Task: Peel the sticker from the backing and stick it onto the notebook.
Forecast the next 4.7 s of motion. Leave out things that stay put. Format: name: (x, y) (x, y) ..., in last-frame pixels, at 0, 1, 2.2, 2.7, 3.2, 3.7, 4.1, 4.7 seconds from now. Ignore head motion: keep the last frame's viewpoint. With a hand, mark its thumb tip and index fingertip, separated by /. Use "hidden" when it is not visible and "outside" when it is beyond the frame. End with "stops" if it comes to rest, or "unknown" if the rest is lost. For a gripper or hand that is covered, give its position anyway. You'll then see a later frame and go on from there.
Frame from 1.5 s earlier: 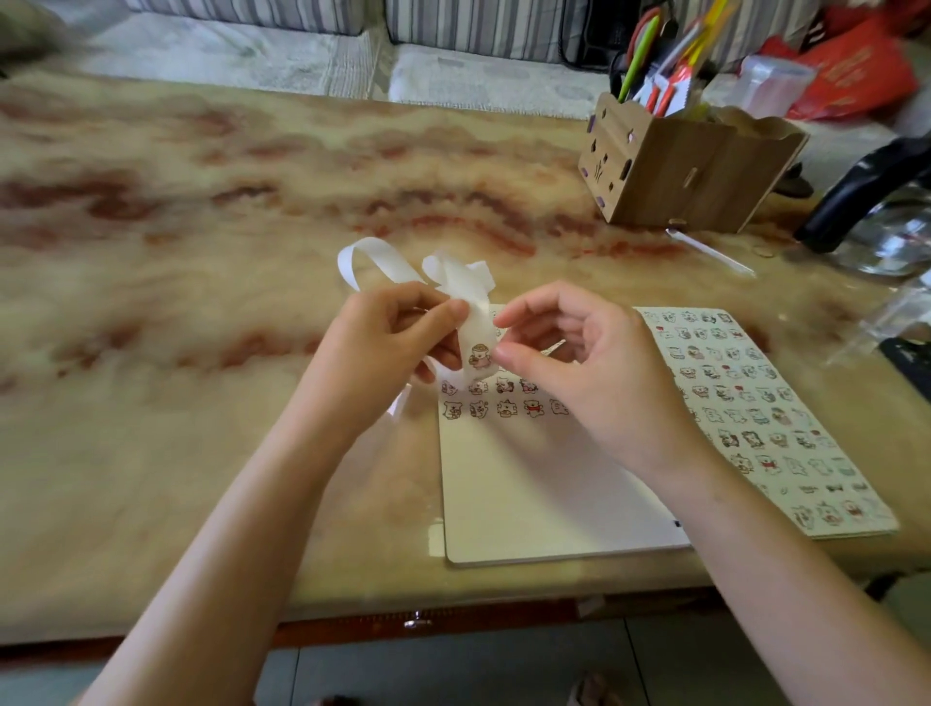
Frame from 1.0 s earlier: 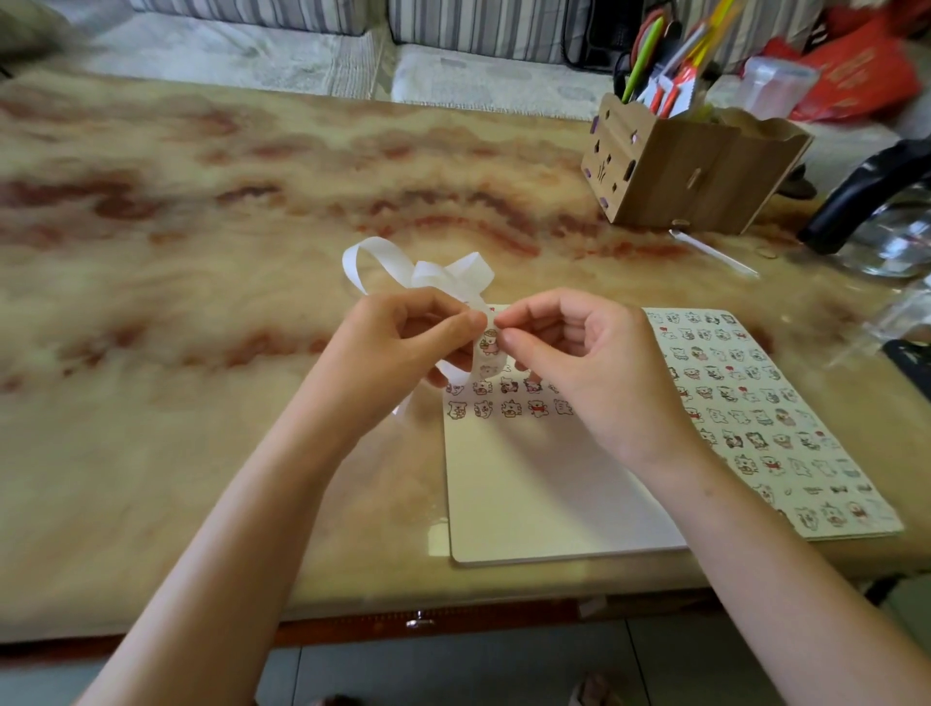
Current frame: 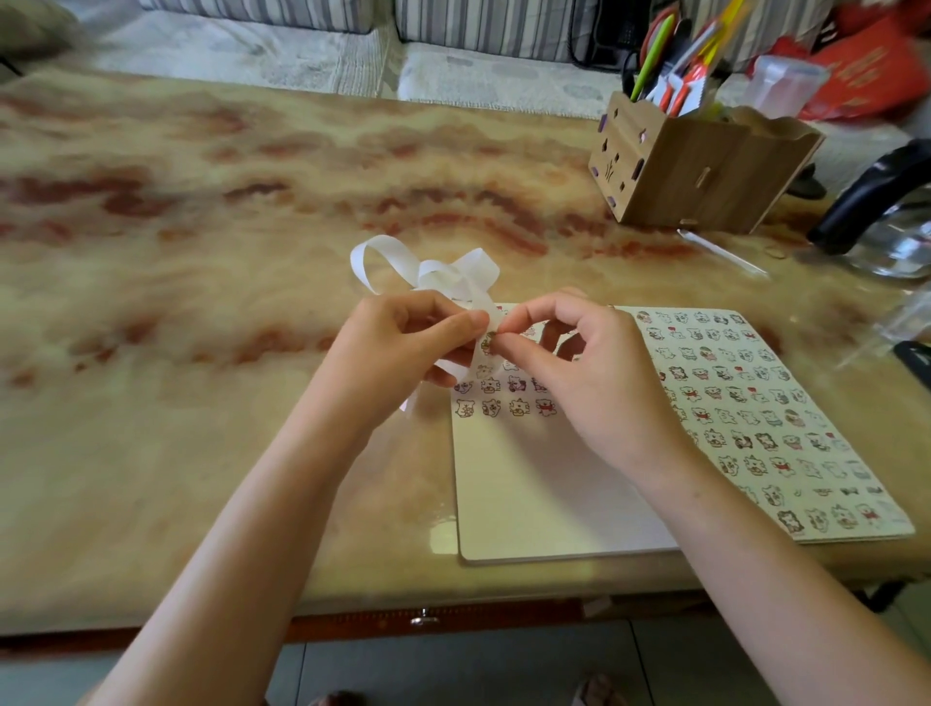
round pink cartoon figure sticker: (490, 346) (468, 431) stops
round pale cartoon animal sticker: hidden (471, 367) (471, 367) (471, 360) (471, 349) (486, 341) (490, 348) (499, 368)
left hand: (483, 315)/(486, 340) (451, 310)/(458, 331) (456, 311)/(463, 332) (456, 308)/(466, 327) (456, 288)/(466, 307) (479, 311)/(486, 331) (480, 316)/(487, 337) (453, 308)/(463, 327)
right hand: (490, 339)/(495, 335) (463, 430)/(469, 423) (471, 419)/(482, 401) (482, 397)/(483, 395) (479, 348)/(484, 332) (496, 334)/(495, 325) (499, 343)/(501, 335) (501, 368)/(504, 364)

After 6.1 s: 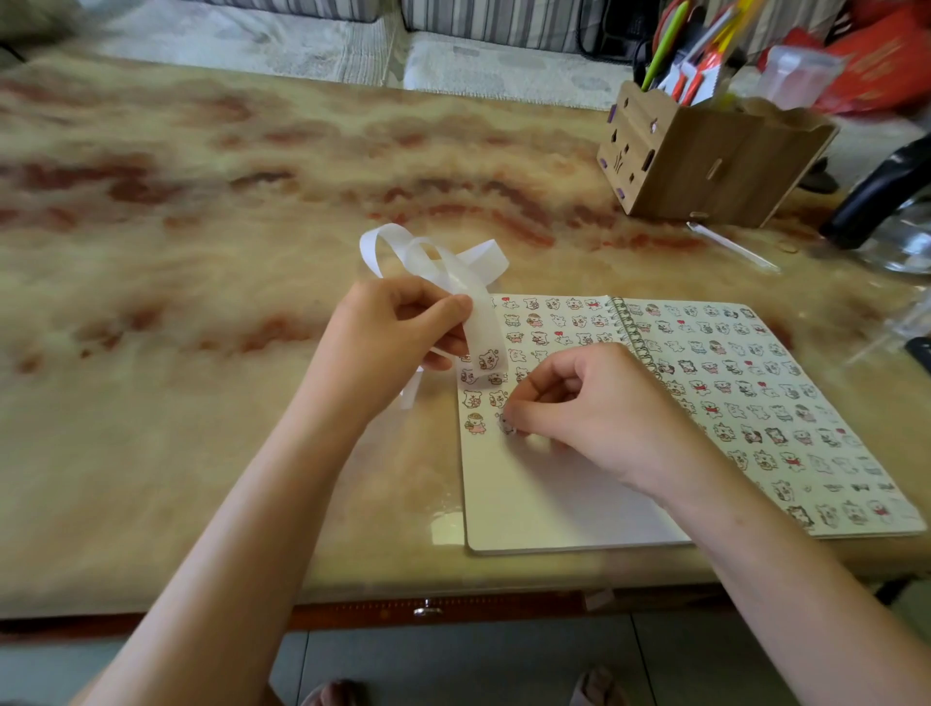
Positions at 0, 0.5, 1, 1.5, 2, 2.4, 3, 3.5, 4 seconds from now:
round cartoon animal sticker: (489, 360) (489, 360) (492, 359) (495, 344) (509, 332) (507, 338) (505, 339) (538, 413) (532, 421)
left hand: (463, 300)/(473, 319) (463, 300)/(472, 320) (464, 299)/(474, 319) (466, 285)/(476, 308) (500, 307)/(503, 325) (506, 315)/(506, 329) (486, 309)/(493, 331) (469, 303)/(479, 322) (469, 306)/(479, 323)
right hand: (501, 416)/(508, 417) (487, 417)/(515, 396) (486, 408)/(520, 391) (504, 331)/(515, 323) (519, 322)/(516, 317) (514, 329)/(516, 326) (509, 334)/(518, 335) (536, 409)/(537, 405) (528, 416)/(533, 413)

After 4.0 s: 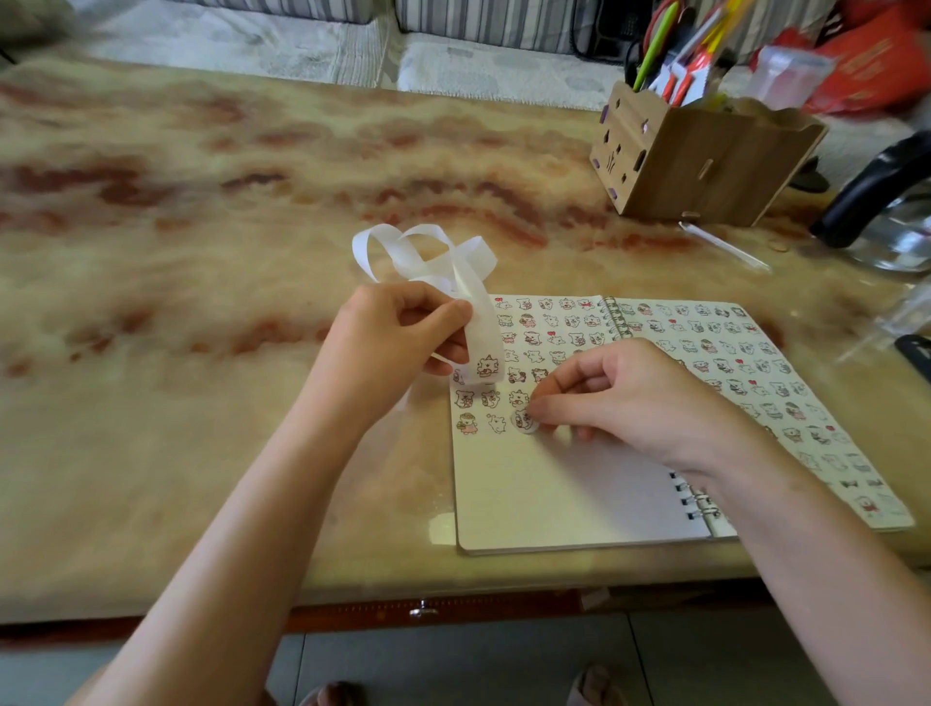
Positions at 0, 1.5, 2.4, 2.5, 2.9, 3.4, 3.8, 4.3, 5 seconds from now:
white sticker backing strip: (439, 277) (440, 276) (457, 267) (461, 269) (450, 269) (446, 270) (448, 270) (449, 271) (445, 281)
round cartoon face sticker: (487, 365) (487, 366) (499, 344) (501, 345) (514, 337) (517, 334) (517, 338) (516, 338) (557, 420)
left hand: (461, 307)/(471, 324) (461, 307)/(471, 325) (471, 281)/(484, 303) (475, 283)/(486, 304) (495, 289)/(507, 325) (509, 317)/(510, 326) (509, 317)/(512, 328) (499, 314)/(503, 336) (481, 325)/(485, 339)
right hand: (520, 416)/(524, 413) (512, 393)/(539, 386) (512, 334)/(526, 314) (506, 335)/(523, 317) (522, 327)/(524, 317) (523, 326)/(523, 323) (522, 329)/(522, 332) (524, 328)/(528, 331) (547, 410)/(557, 414)

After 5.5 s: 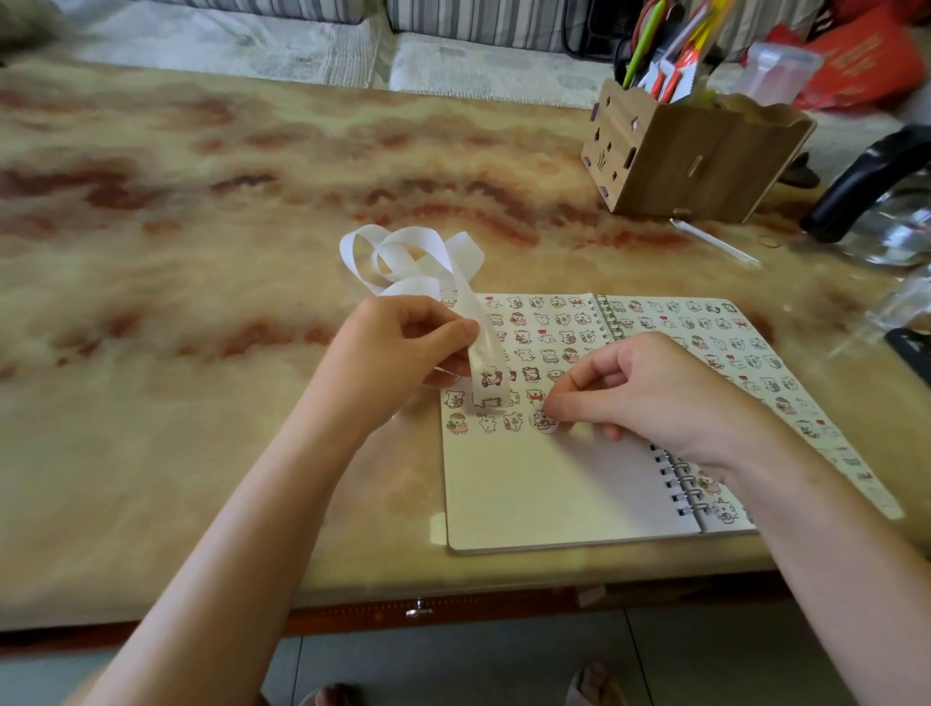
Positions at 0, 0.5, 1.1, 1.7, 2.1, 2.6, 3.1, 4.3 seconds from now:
round dark red cartoon sticker: (492, 377) (491, 380) (490, 385) (490, 383) (490, 357) (504, 341) (514, 338) (576, 403)
round sticker with square cartoon: hidden hidden hidden hidden hidden (511, 369) (518, 370) (503, 389)
left hand: (470, 327)/(474, 341) (469, 331)/(474, 347) (469, 335)/(473, 353) (469, 333)/(474, 352) (469, 310)/(480, 328) (473, 282)/(485, 313) (505, 322)/(503, 331) (481, 334)/(488, 353)
right hand: (535, 408)/(543, 413) (532, 412)/(542, 416) (541, 402)/(555, 383) (528, 393)/(555, 384) (534, 342)/(539, 354) (512, 334)/(520, 318) (521, 329)/(517, 326) (576, 395)/(577, 399)

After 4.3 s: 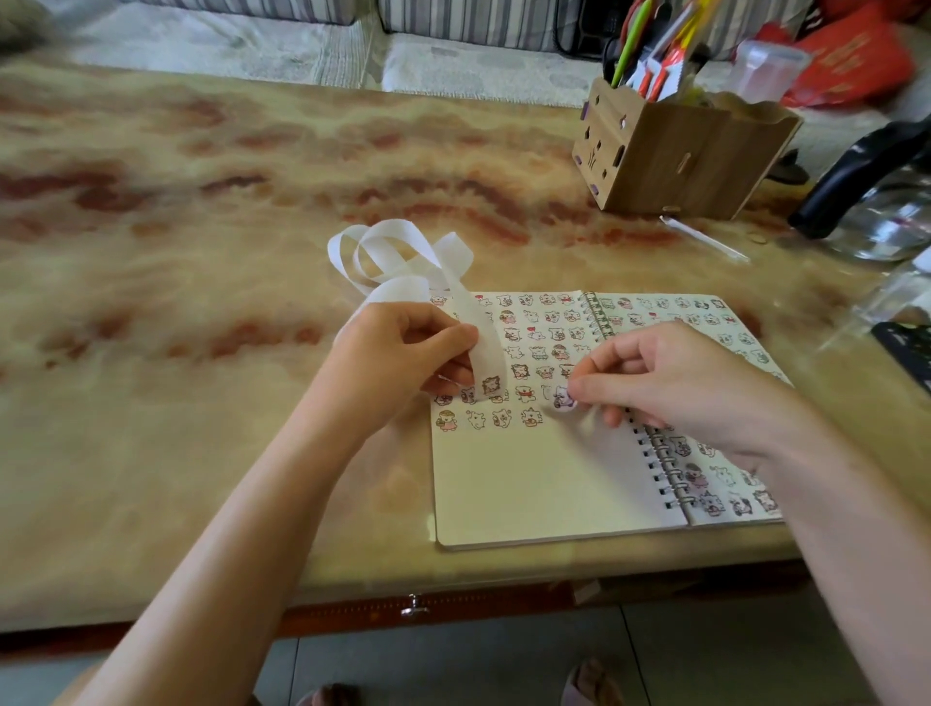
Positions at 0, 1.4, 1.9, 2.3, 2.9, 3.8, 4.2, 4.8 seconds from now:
round sticker with square cartoon: (492, 386) (491, 393) (491, 395) (490, 397) (491, 397) (518, 350) (517, 348) (517, 357)
left hand: (469, 332)/(477, 350) (468, 338)/(472, 360) (466, 341)/(469, 360) (467, 340)/(471, 359) (467, 340)/(471, 361) (487, 287)/(498, 332) (508, 336)/(507, 350) (513, 337)/(511, 352)
right hand: (564, 391)/(565, 395) (543, 409)/(559, 408) (542, 387)/(569, 386) (539, 394)/(569, 387) (560, 402)/(572, 384) (518, 346)/(522, 333) stops

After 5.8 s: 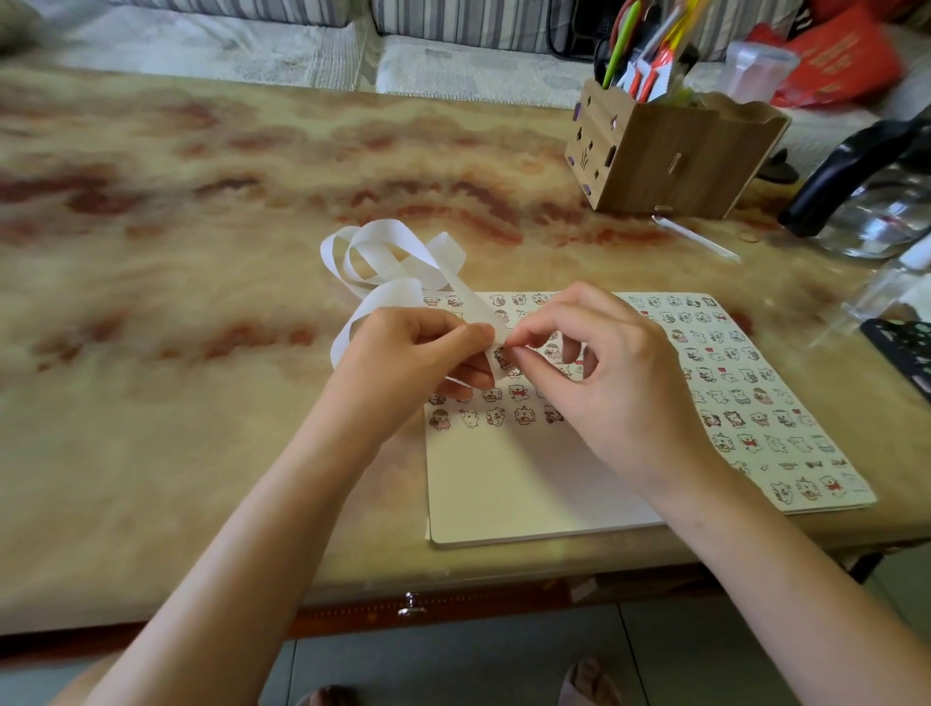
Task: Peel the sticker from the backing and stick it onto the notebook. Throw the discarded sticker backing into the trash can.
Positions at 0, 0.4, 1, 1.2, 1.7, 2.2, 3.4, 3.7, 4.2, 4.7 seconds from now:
white sticker backing strip: (412, 280) (409, 282) (409, 288) (408, 288) (409, 288) (409, 288) (405, 281) (385, 265) (337, 293) (143, 348)
round sticker with square cartoon: (505, 357) (541, 335) (584, 404) (582, 413) (582, 413) (579, 413) (579, 413) (579, 413) hidden hidden
left hand: (490, 328)/(496, 356) (483, 332)/(485, 363) (477, 339)/(476, 370) (476, 340)/(475, 372) (476, 341)/(474, 372) (475, 342)/(474, 373) (459, 334)/(461, 359) (397, 311)/(388, 315) (348, 316)/(335, 289) (108, 343)/(89, 317)
right hand: (511, 347)/(508, 347) (547, 331)/(546, 328) (575, 389)/(582, 392) (567, 398)/(574, 403) (566, 396)/(573, 403) (562, 401)/(595, 375) (574, 362)/(584, 368) (511, 262)/(523, 221) (350, 292)/(341, 279) (137, 315)/(101, 313)

